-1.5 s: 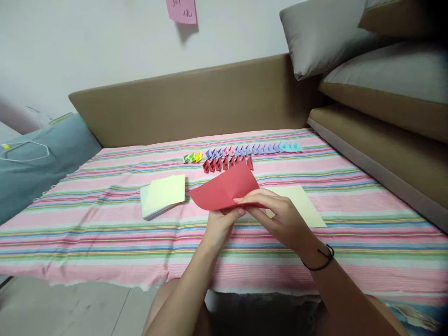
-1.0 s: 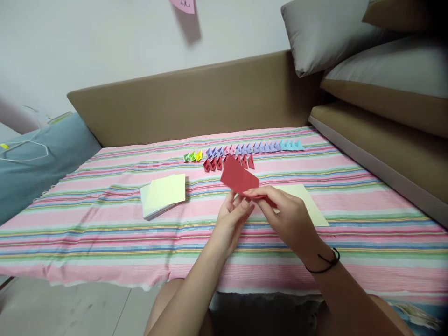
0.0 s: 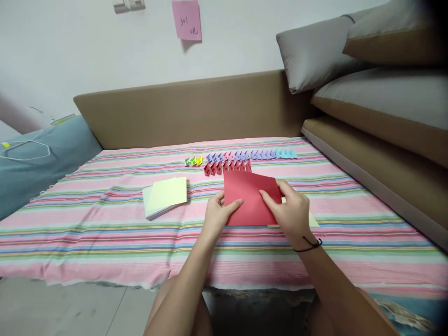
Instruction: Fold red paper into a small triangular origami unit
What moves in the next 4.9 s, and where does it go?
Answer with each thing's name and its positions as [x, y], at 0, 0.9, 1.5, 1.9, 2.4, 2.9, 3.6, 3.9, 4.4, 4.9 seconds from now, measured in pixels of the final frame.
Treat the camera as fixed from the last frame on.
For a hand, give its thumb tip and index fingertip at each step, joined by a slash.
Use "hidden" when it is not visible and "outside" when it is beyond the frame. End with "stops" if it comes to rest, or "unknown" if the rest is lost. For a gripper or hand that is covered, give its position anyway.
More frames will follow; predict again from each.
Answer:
red square paper sheet: [251, 199] [279, 265] [238, 242] [240, 231] [265, 226] [279, 232] [270, 241] [273, 258] [272, 261] [273, 275]
left hand: [243, 198]/[240, 193] [255, 284]/[253, 248] [216, 214]/[226, 194] [235, 224]/[225, 199] [256, 236]/[243, 213] [263, 239]/[251, 224] [255, 232]/[249, 233] [265, 243]/[265, 245] [270, 243]/[262, 242] [273, 249]/[266, 238]
right hand: [265, 191]/[266, 185] [291, 268]/[310, 226] [279, 247]/[239, 241] [255, 258]/[241, 222] [273, 225]/[271, 225] [274, 233]/[273, 215] [271, 242]/[304, 194] [276, 246]/[275, 249] [275, 243]/[278, 249] [276, 247]/[273, 242]

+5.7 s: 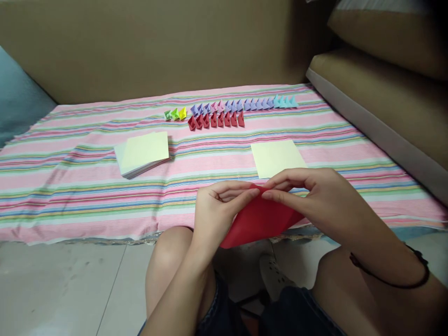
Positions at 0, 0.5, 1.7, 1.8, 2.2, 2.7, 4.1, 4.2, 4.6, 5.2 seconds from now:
red square paper sheet: [260, 220] [259, 220] [266, 40] [269, 8] [272, 38] [244, 102] [239, 115] [239, 115] [236, 118] [237, 123]
left hand: [263, 193]/[257, 188] [263, 190]/[255, 187] [253, 70]/[279, 30] [240, 86]/[271, 29] unknown
right hand: [265, 190]/[264, 194] [266, 190]/[263, 194] [295, 42]/[274, 53] [311, 38]/[283, 40] [310, 80]/[293, 69] [259, 93]/[245, 93] [250, 108]/[249, 126] [251, 108]/[246, 123] [251, 112]/[245, 126] [256, 111]/[250, 118]

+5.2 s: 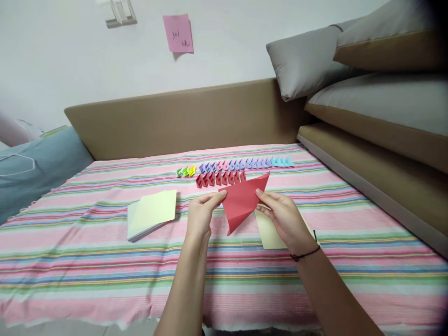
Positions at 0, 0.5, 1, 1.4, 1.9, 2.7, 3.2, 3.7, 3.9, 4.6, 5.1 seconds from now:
red square paper sheet: [242, 199] [242, 202] [243, 204] [241, 204] [241, 199] [237, 195] [231, 192] [224, 189] [222, 187] [215, 185] [211, 184]
left hand: [227, 193]/[225, 196] [228, 193]/[225, 198] [228, 195]/[226, 200] [227, 195]/[224, 200] [225, 190]/[223, 192] [218, 187]/[216, 189] [214, 186]/[212, 187] [207, 184]/[205, 186] [205, 183]/[202, 184] [197, 182]/[195, 184] [194, 181]/[191, 184]
right hand: [258, 190]/[253, 194] [264, 187]/[260, 188] [273, 182]/[271, 183] [277, 182]/[273, 181] [247, 194]/[237, 205] [240, 202]/[230, 208] [232, 208]/[228, 219] [224, 214]/[223, 227] [221, 216]/[220, 226] [219, 224]/[213, 223] [228, 222]/[221, 217]

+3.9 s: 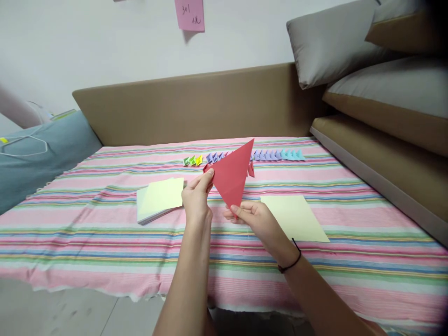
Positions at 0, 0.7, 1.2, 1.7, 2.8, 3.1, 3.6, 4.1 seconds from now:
red square paper sheet: [232, 175] [225, 173] [221, 172] [219, 172] [263, 175] [263, 190] [256, 201] [252, 198]
left hand: [215, 170]/[212, 172] [207, 169]/[204, 171] [203, 168]/[201, 171] [200, 168]/[198, 169] [238, 176]/[235, 175] [259, 188]/[274, 181] [252, 193]/[260, 193] [213, 175]/[221, 173]
right hand: [231, 204]/[228, 214] [228, 211]/[221, 210] [236, 210]/[229, 206] [233, 211]/[235, 219] [277, 178]/[273, 182] [271, 185]/[265, 194] [262, 191]/[262, 202] [270, 196]/[270, 206]

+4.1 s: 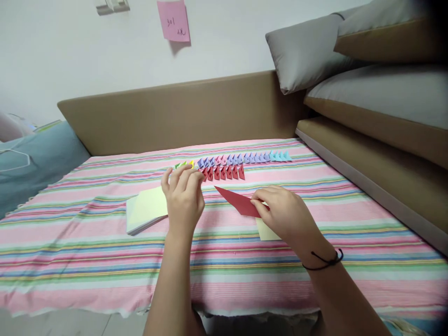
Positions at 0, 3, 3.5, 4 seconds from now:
red square paper sheet: [240, 202] [243, 201] [240, 201] [238, 191]
right hand: [256, 198]/[257, 209] [257, 196]/[253, 201] [256, 195]/[253, 201] [251, 184]/[247, 185]

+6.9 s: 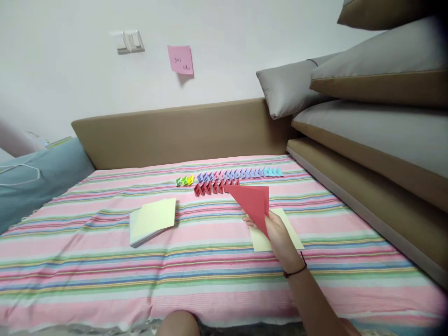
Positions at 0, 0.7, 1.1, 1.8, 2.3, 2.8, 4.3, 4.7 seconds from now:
red square paper sheet: [253, 203] [249, 202] [228, 212] [234, 224] [239, 223] [237, 198] [238, 213] [238, 213]
right hand: [255, 209]/[247, 208] [255, 207]/[244, 212] [246, 203]/[234, 197] [253, 213]/[241, 210] [255, 220]/[255, 214] [259, 208]/[256, 207] [248, 211]/[251, 208] [248, 211]/[250, 209]

